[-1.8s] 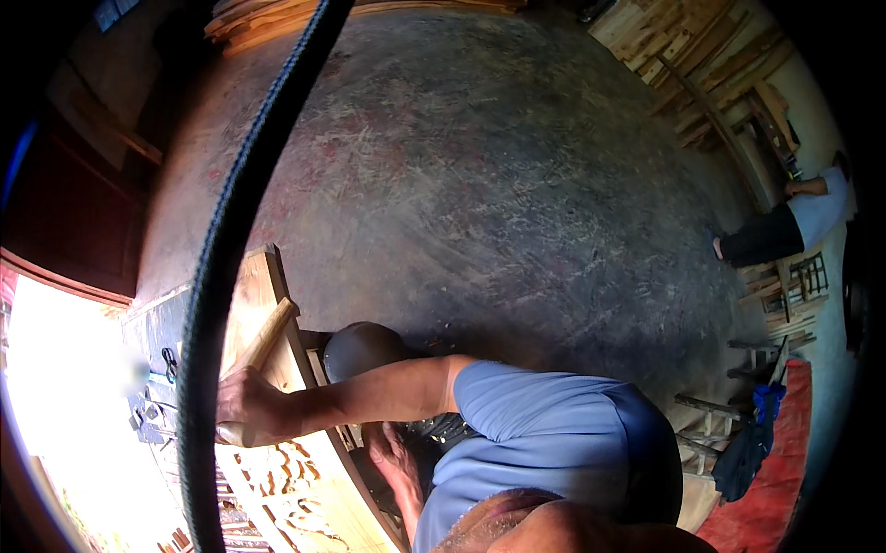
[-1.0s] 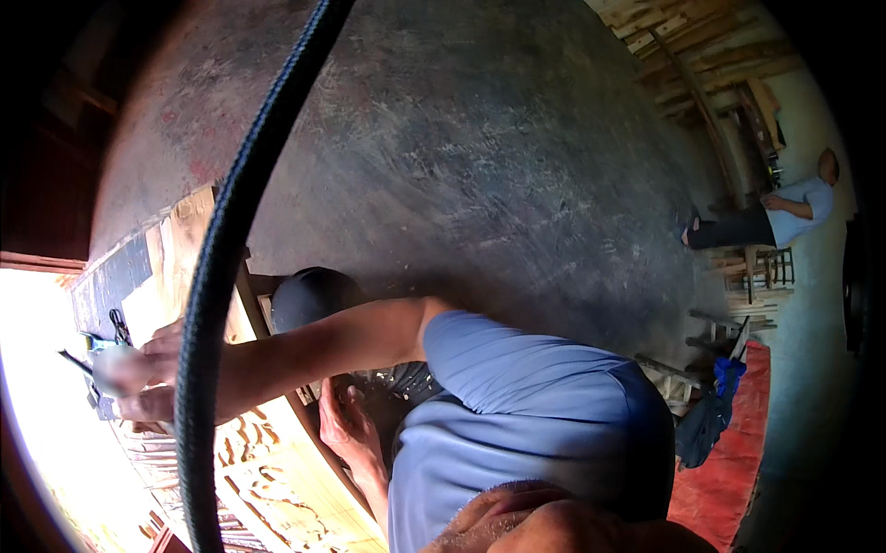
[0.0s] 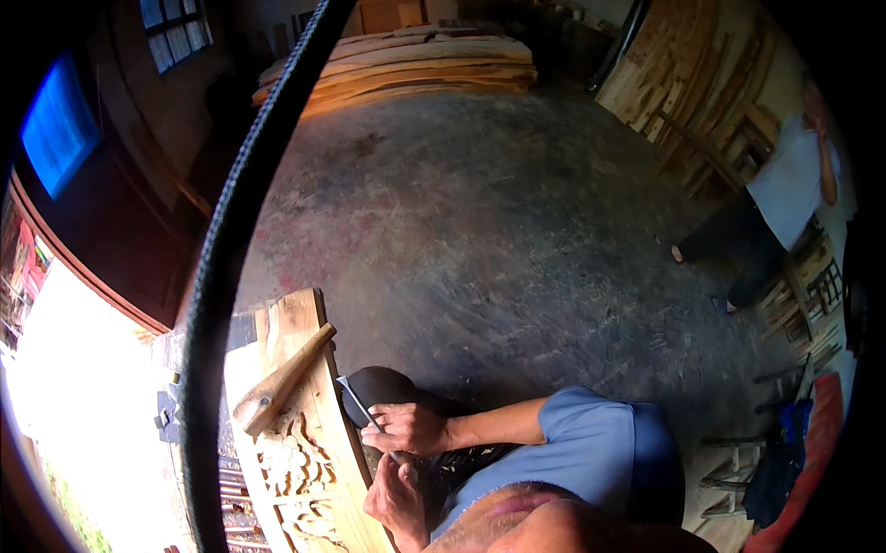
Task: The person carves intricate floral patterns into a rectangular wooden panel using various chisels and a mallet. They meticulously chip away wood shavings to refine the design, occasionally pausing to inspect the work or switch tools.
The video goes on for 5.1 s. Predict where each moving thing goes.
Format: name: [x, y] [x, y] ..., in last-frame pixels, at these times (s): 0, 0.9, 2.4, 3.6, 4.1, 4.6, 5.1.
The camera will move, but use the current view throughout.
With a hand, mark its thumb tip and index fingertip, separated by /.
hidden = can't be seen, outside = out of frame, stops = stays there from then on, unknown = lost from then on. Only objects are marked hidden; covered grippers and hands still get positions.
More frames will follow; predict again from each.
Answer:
chisel with flared blade: [368, 416] [364, 414] [375, 413] [340, 480] [297, 539] [309, 488] [320, 492]
left hand: [402, 463]/[386, 455] [411, 460]/[381, 451] [407, 462]/[381, 455] [385, 491]/[382, 484] [321, 533]/[325, 525] [341, 492]/[343, 492] [349, 495]/[349, 494]
right hand: [380, 446]/[368, 437] [379, 442]/[372, 439] [384, 443]/[370, 439] [391, 496]/[395, 492] [371, 467]/[379, 471] [490, 323]/[488, 328] [403, 394]/[398, 379]

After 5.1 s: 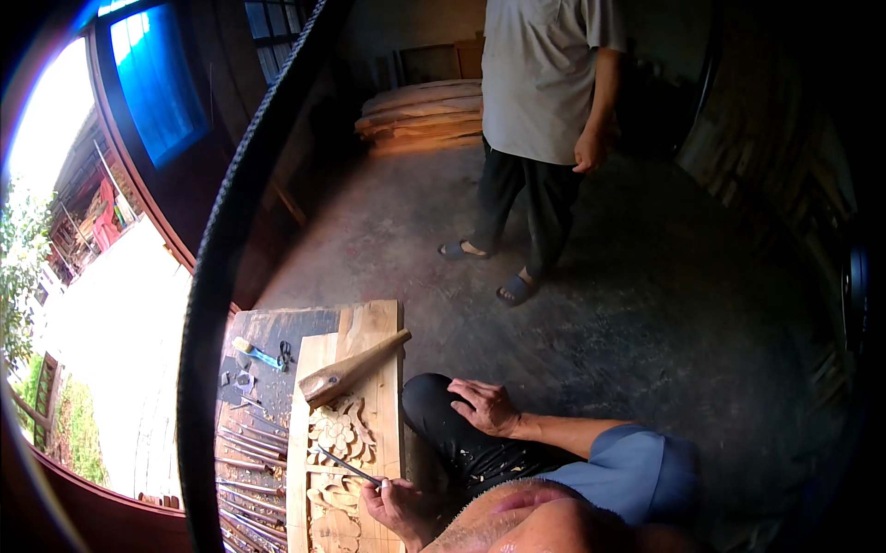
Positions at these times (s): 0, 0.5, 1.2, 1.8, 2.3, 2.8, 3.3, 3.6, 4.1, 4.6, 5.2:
chisel with flared blade: [356, 470] [363, 467] [365, 472] [369, 473] [376, 475] [377, 457] [463, 304] outside [377, 458] [380, 473] [433, 469]
left hand: [381, 479]/[381, 479] [389, 477]/[389, 477] [392, 482]/[391, 482] [397, 484]/[396, 483] [408, 487]/[406, 484] [413, 466]/[416, 465] [481, 343]/[486, 340] outside [395, 471]/[409, 477] [403, 491]/[415, 495] [449, 494]/[446, 495]
right hand: [455, 404]/[454, 390] [447, 409]/[442, 396] [448, 409]/[443, 396] [449, 410]/[443, 397] [451, 408]/[442, 396] [460, 399]/[452, 387] [594, 306]/[584, 308] [348, 479]/[342, 479] [419, 448]/[432, 451] [442, 425]/[452, 426] [449, 498]/[453, 497]

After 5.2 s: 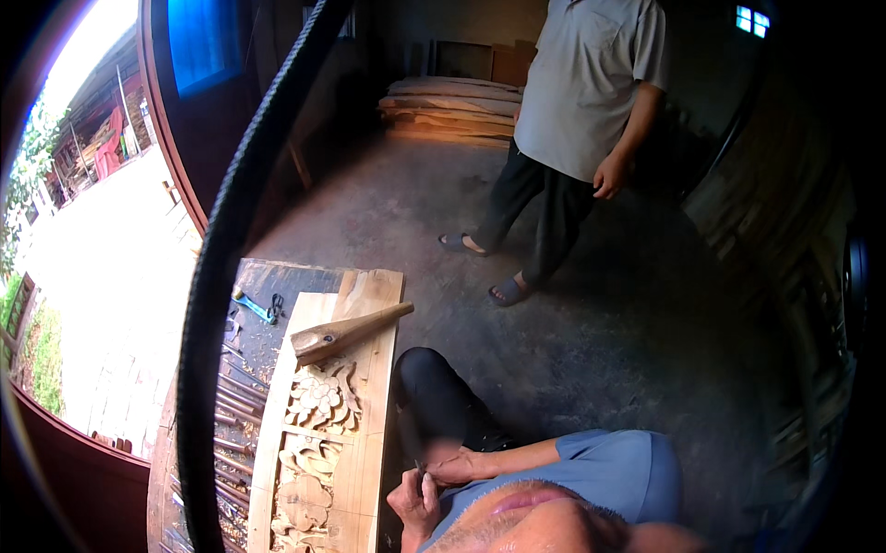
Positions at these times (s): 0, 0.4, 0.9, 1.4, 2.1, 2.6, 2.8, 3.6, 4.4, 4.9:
chisel with flared blade: [415, 445] [420, 445] [424, 447] [423, 441] [397, 431] [406, 424] [407, 427] [410, 434] stops
left hand: [428, 473]/[425, 474] [431, 473]/[428, 473] [434, 475]/[430, 470] [432, 468]/[427, 464] [408, 465]/[400, 463] [422, 467]/[414, 462] [420, 464]/[412, 461] [425, 466]/[417, 462] stops
right hand: [423, 479]/[426, 479] [436, 477]/[436, 473] [436, 474]/[435, 470] [429, 478]/[433, 470] [422, 403]/[423, 397] [421, 394]/[415, 383] [422, 393]/[415, 383] stops

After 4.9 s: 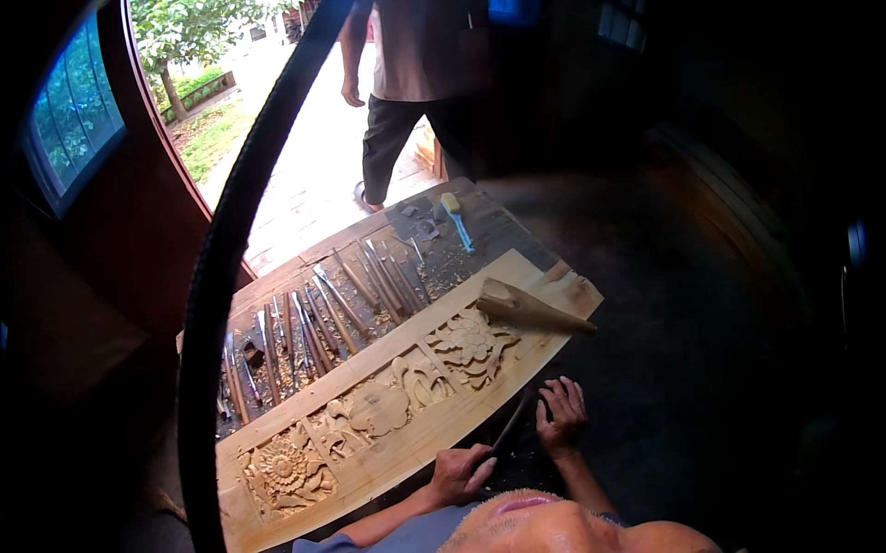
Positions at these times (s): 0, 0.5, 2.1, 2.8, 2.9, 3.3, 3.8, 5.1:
chisel with flared blade: [508, 427] [501, 422] [509, 418] [503, 415] [503, 416] [507, 413] [514, 415] [488, 396]
left hand: [493, 460]/[491, 455] [491, 454]/[488, 448] [494, 453]/[493, 447] [493, 449]/[490, 444] [493, 450]/[490, 444] [494, 451]/[491, 445] [499, 454]/[497, 450] [486, 434]/[490, 435]
right hand: [543, 402]/[545, 391] [463, 470]/[465, 462] [462, 469]/[469, 464] [463, 462]/[467, 460] [463, 462]/[467, 459] [463, 467]/[470, 464] [474, 467]/[478, 468] [590, 335]/[582, 340]

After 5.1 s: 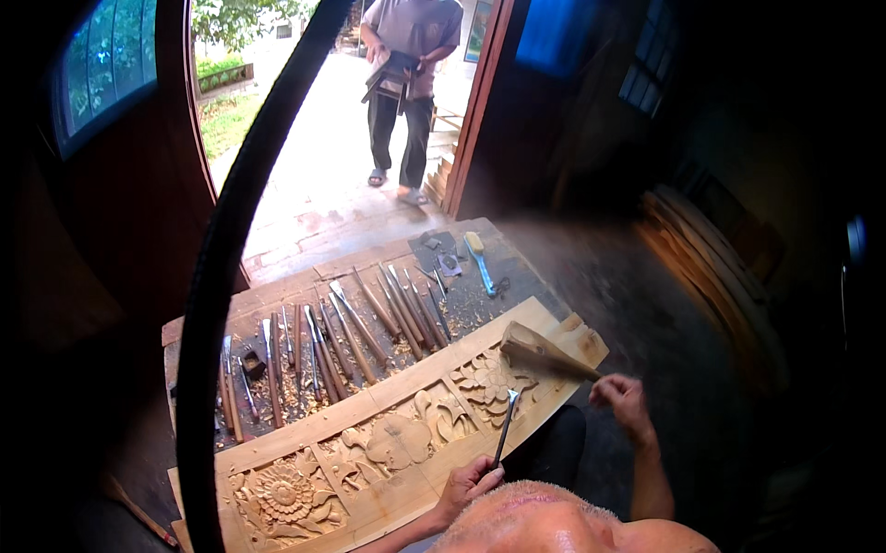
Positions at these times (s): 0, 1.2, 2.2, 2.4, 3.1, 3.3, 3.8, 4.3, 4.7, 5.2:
chisel with flared blade: [503, 434] [493, 430] [493, 428] [499, 424] [436, 415] [431, 415] stops
left hand: [498, 471]/[500, 472] [491, 465]/[494, 469] [493, 459]/[494, 470] [498, 454]/[499, 461] [441, 450]/[444, 457] [438, 449]/[440, 453] stops
right hand: [601, 383]/[593, 388] [498, 424]/[493, 421] [484, 505]/[484, 505] [461, 490]/[457, 491] [494, 463]/[491, 460] [486, 418]/[485, 414] [449, 348]/[445, 348] stops

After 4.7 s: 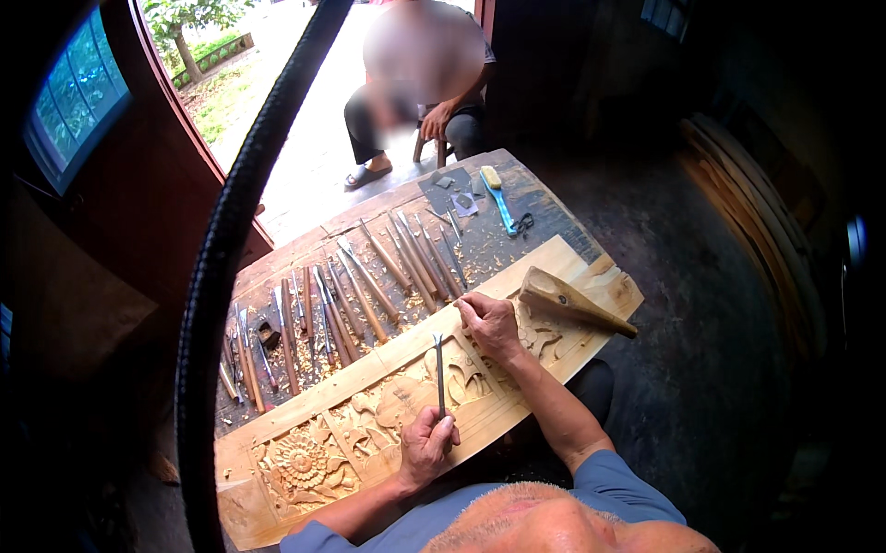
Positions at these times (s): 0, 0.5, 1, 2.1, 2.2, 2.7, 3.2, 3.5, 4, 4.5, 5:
right hand: [461, 302]/[456, 305] [460, 302]/[457, 304] [460, 303]/[456, 306] [490, 364]/[492, 368] [489, 412]/[490, 411] [481, 419]/[484, 418] [481, 419]/[482, 418] [491, 411]/[489, 409] [493, 390]/[491, 388] [428, 273]/[433, 229] [401, 244]/[398, 253]

